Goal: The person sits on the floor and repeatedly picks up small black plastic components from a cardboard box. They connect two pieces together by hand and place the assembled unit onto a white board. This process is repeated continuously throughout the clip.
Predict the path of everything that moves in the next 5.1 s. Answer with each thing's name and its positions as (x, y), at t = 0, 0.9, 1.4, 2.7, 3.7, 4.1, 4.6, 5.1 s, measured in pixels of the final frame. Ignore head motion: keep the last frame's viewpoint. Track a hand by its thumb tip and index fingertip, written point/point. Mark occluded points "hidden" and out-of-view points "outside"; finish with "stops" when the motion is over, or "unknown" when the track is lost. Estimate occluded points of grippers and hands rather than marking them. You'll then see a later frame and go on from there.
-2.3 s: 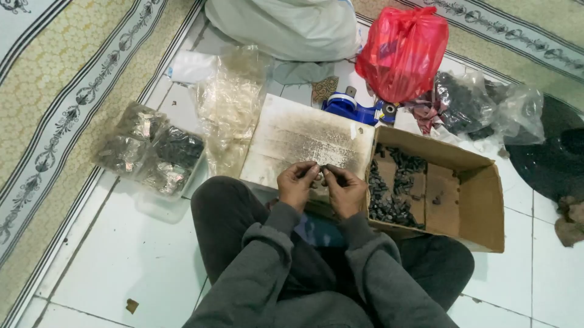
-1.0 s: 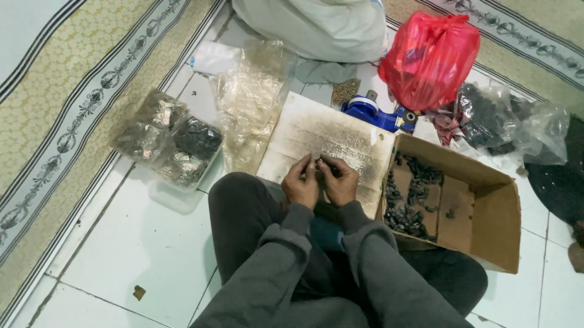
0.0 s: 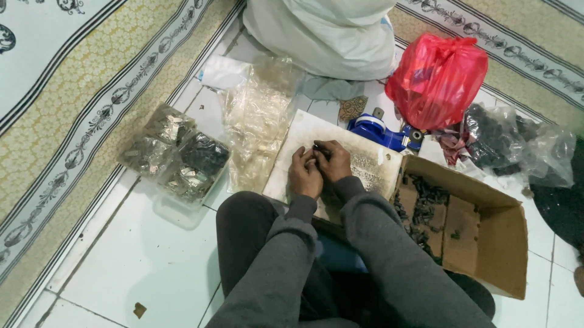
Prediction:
left hand: (308, 162)/(301, 147) (306, 170)/(298, 152) (313, 167)/(302, 146) (356, 206)/(359, 191) (404, 214)/(399, 217) (397, 216)/(393, 219) (407, 204)/(411, 201) (422, 209)/(420, 205)
right hand: (316, 151)/(314, 142) (314, 158)/(313, 149) (317, 149)/(319, 142) (394, 195)/(397, 189) (414, 219)/(411, 213) (409, 222)/(406, 217) (412, 220)/(410, 214) (407, 231)/(406, 219)

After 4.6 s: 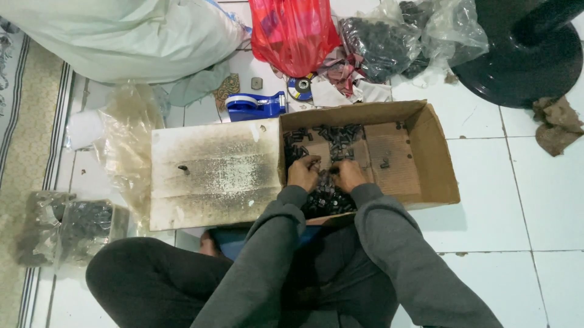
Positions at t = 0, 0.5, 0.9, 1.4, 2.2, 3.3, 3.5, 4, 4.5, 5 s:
small black plastic component: hidden (331, 171) (325, 175) (268, 191) (240, 204) (193, 193) (190, 183) (192, 172) stops
small black plastic piece: hidden (322, 166) (293, 177) (248, 195) (237, 205) (191, 194) (189, 184) (191, 172) stops
left hand: (315, 165)/(320, 158) (321, 166)/(321, 161) (292, 180)/(291, 178) (247, 197)/(246, 192) (238, 202)/(238, 199) (193, 197)/(191, 195) (188, 198)/(177, 188) (186, 188)/(172, 178) (189, 191)/(175, 180) (247, 209)/(251, 204)
right hand: (332, 175)/(331, 170) (335, 188)/(331, 176) (331, 178)/(327, 172) (266, 189)/(271, 182) (244, 202)/(239, 199) (195, 198)/(193, 190) (196, 185)/(193, 180) (196, 173)/(195, 166) (194, 177)/(193, 165) (296, 169)/(297, 163)

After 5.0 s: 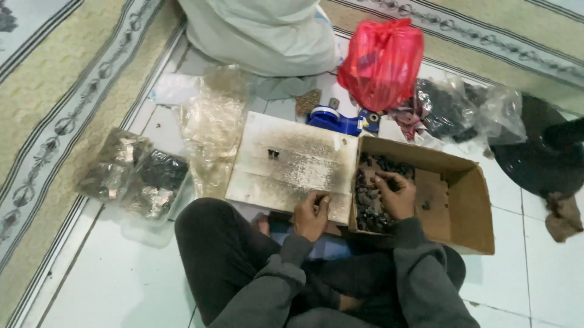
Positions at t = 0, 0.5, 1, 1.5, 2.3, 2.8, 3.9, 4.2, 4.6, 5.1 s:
small black plastic component: hidden hidden (384, 191) (385, 191) (400, 186) (330, 183) (313, 188) (307, 183) (284, 171) (274, 158)
small black plastic piece: hidden hidden hidden hidden (336, 170) (317, 184) (309, 188) (304, 183) (281, 171) hidden
left hand: (326, 200)/(329, 196) (376, 199)/(381, 196) (372, 204)/(370, 203) (377, 188)/(373, 189) (336, 173)/(333, 169) (315, 186)/(314, 182) (305, 187)/(306, 183) (299, 185)/(300, 181) (274, 177)/(273, 169) (266, 167)/(255, 157)
right hand: (377, 178)/(378, 174) (390, 199)/(392, 195) (390, 194)/(387, 190) (387, 191)/(385, 195) (403, 184)/(403, 185) (332, 184)/(335, 182) (318, 189)/(312, 183) (310, 186)/(311, 178) (286, 172)/(290, 167) (274, 166)/(275, 157)

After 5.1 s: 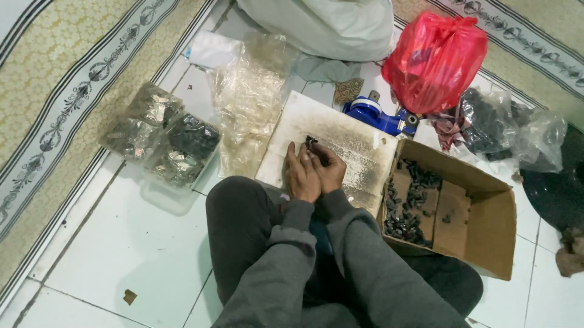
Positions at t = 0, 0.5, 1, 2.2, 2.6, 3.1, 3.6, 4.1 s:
small black plastic component: hidden hidden hidden hidden (410, 204) (425, 207) (418, 199) (365, 188)
small black plastic piece: hidden hidden hidden hidden hidden (421, 194) (372, 191) (348, 186)
left hand: (304, 155)/(292, 142) (304, 153)/(292, 140) (327, 174)/(325, 160) (400, 211)/(397, 208) (400, 198)/(399, 197) (421, 191)/(416, 193) (370, 193)/(366, 187) (346, 187)/(341, 180)
right hand: (309, 155)/(312, 145) (307, 155)/(310, 144) (353, 178)/(355, 169) (413, 208)/(411, 207) (412, 205)/(410, 208) (427, 205)/(425, 207) (413, 197)/(416, 196) (365, 191)/(368, 183)

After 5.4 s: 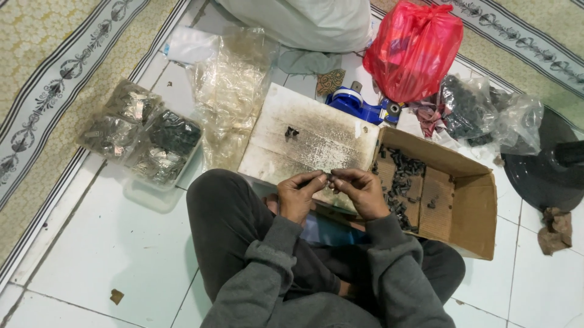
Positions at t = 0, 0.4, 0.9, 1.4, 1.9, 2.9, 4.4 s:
small black plastic component: (328, 177) (317, 170) (292, 148) (288, 141) stops
small black plastic piece: (326, 176) (315, 170) (291, 148) hidden hidden hidden hidden
left hand: (327, 178)/(320, 171) (315, 171)/(305, 165) (283, 159)/(269, 142) (281, 153)/(266, 138) (283, 154)/(269, 140) (380, 197)/(388, 194) (389, 192)/(389, 189)
right hand: (334, 182)/(333, 170) (320, 174)/(322, 168) (296, 155)/(296, 144) (293, 151)/(294, 145) (294, 154)/(295, 148) (398, 200)/(397, 197) (399, 186)/(396, 181)

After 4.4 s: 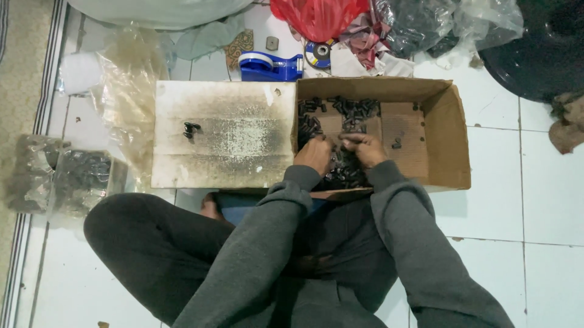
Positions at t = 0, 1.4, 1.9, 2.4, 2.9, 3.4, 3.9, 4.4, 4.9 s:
small black plastic component: (342, 138) (266, 162) (245, 167) (233, 168) (202, 159) (197, 145) (191, 145) stops
small black plastic piece: hidden (254, 164) (234, 170) (222, 171) (190, 163) hidden hidden hidden hidden
left hand: (329, 152)/(328, 149) (248, 166)/(252, 161) (228, 173)/(229, 167) (217, 176)/(219, 168) (189, 171)/(177, 162) (183, 162)/(162, 152) (188, 163)/(168, 151) (238, 172)/(236, 163) (320, 162)/(322, 165)
right hand: (344, 140)/(342, 135) (264, 164)/(265, 158) (242, 172)/(243, 165) (231, 174)/(226, 164) (198, 164)/(196, 156) (199, 154)/(202, 154) (197, 156)/(199, 159) (287, 154)/(293, 152) (354, 156)/(357, 151)

